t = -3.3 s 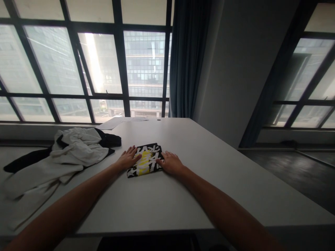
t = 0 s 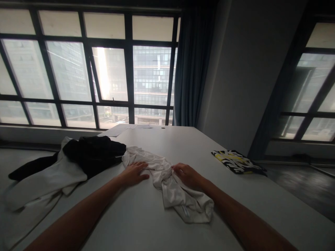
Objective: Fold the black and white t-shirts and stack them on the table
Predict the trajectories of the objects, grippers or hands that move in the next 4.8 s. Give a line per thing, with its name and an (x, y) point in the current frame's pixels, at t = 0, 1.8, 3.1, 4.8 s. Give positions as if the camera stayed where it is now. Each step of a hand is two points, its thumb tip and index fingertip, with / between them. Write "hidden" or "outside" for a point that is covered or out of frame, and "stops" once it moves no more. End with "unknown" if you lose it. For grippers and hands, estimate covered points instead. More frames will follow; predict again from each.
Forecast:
white t-shirt: (166, 181) (163, 166) (158, 178) (163, 163)
left hand: (148, 176)/(149, 164) (104, 147)/(108, 146) (132, 174)/(130, 174) (131, 135)/(129, 134)

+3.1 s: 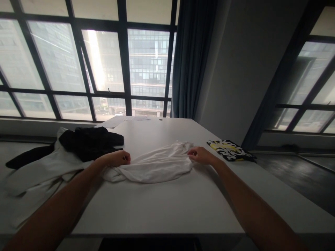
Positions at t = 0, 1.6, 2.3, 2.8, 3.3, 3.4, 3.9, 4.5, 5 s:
white t-shirt: (154, 165) (160, 153) (159, 144) (164, 153) (163, 154) (162, 153) (158, 151) (161, 153) (161, 154)
left hand: (129, 161)/(128, 162) (128, 125)/(126, 124) (138, 150)/(135, 145) (129, 165)/(132, 153) (110, 165)/(119, 161) (115, 164)/(119, 162) (116, 155)/(117, 158) (117, 153)/(116, 153) (114, 157)/(114, 151)
right hand: (190, 160)/(187, 158) (187, 125)/(189, 121) (185, 160)/(186, 153) (200, 162)/(195, 156) unknown

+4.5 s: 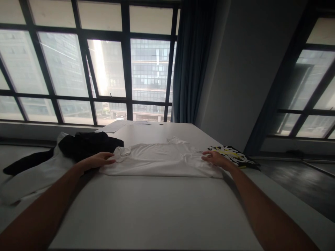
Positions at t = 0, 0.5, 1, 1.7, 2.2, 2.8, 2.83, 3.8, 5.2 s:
white t-shirt: (161, 160) (161, 160) (165, 168) (163, 168) (159, 167) (155, 173) (155, 173) (162, 171) (150, 163)
left hand: (116, 159)/(115, 160) (113, 163)/(113, 157) (114, 172)/(116, 164) (125, 161)/(124, 159) (117, 146)/(117, 149) (121, 152)/(124, 148) (121, 153)/(125, 149) (116, 152)/(118, 150) (129, 173)/(126, 161)
right hand: (201, 159)/(202, 156) (207, 166)/(205, 157) (217, 172)/(214, 164) (203, 163)/(201, 161) (197, 162)/(197, 160) (181, 145)/(179, 140) (181, 145)/(179, 141) (208, 158)/(206, 154) (179, 152)/(181, 147)

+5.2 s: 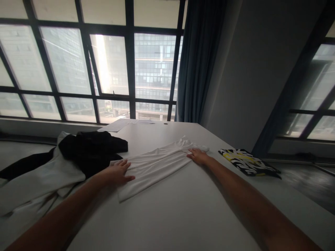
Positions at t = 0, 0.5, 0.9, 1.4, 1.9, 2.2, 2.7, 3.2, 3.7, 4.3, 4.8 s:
white t-shirt: (156, 166) (154, 163) (148, 161) (161, 158) (169, 161) (168, 159) (169, 161) (170, 162) (170, 163) (172, 170) (169, 168)
left hand: (134, 178)/(131, 164) (139, 178)/(141, 166) (139, 176)/(139, 165) (147, 179)/(149, 175) (165, 198)/(165, 186) (164, 178)/(161, 182) (163, 199)/(164, 189) (156, 191)/(159, 192) (148, 184)/(152, 187) (155, 159)/(155, 158) (157, 181)/(157, 169)
right hand: (187, 154)/(188, 149) (171, 151)/(175, 148) (158, 149)/(159, 145) (168, 165)/(166, 159) (180, 195)/(176, 180) (181, 182)/(179, 186) (184, 196)/(181, 188) (185, 189)/(181, 190) (195, 183)/(188, 185) (192, 156)/(188, 156) (187, 172)/(183, 167)

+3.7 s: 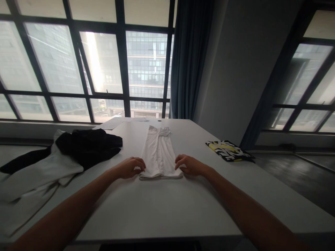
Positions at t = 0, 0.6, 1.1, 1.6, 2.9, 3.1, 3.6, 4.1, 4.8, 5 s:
white t-shirt: (160, 153) (161, 159) (159, 159) (159, 159) (162, 166) (161, 164) (158, 164) (156, 165) stops
left hand: (141, 172)/(144, 174) (145, 149)/(146, 149) (148, 169)/(149, 160) (150, 168)/(150, 159) (146, 157)/(146, 160) (144, 153)/(143, 150) (142, 159)/(146, 152) (158, 171)/(157, 160) (150, 164)/(147, 155) (145, 161)/(141, 153)
right hand: (181, 169)/(175, 171) (178, 146)/(176, 147) (175, 161)/(172, 157) (168, 164)/(167, 156) (178, 153)/(175, 154) (174, 151)/(175, 146) (176, 155)/(170, 151) (161, 166)/(160, 157) (159, 175)/(155, 163) (158, 176)/(154, 165)

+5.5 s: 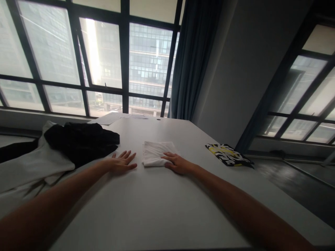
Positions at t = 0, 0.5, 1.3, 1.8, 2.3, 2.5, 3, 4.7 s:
white t-shirt: (158, 154) (190, 136) (203, 138) stops
black t-shirt: (81, 140) (81, 140) (81, 140) (81, 140) (102, 148) (101, 149) (155, 167) (167, 151)
left hand: (138, 165)/(136, 154) (136, 169)/(136, 155) (136, 162)/(136, 155) (113, 145)/(109, 147) (141, 154)/(139, 156) (130, 154)/(130, 150) (145, 177)/(158, 172) unknown
right hand: (165, 166)/(161, 158) (186, 139)/(187, 137) unknown

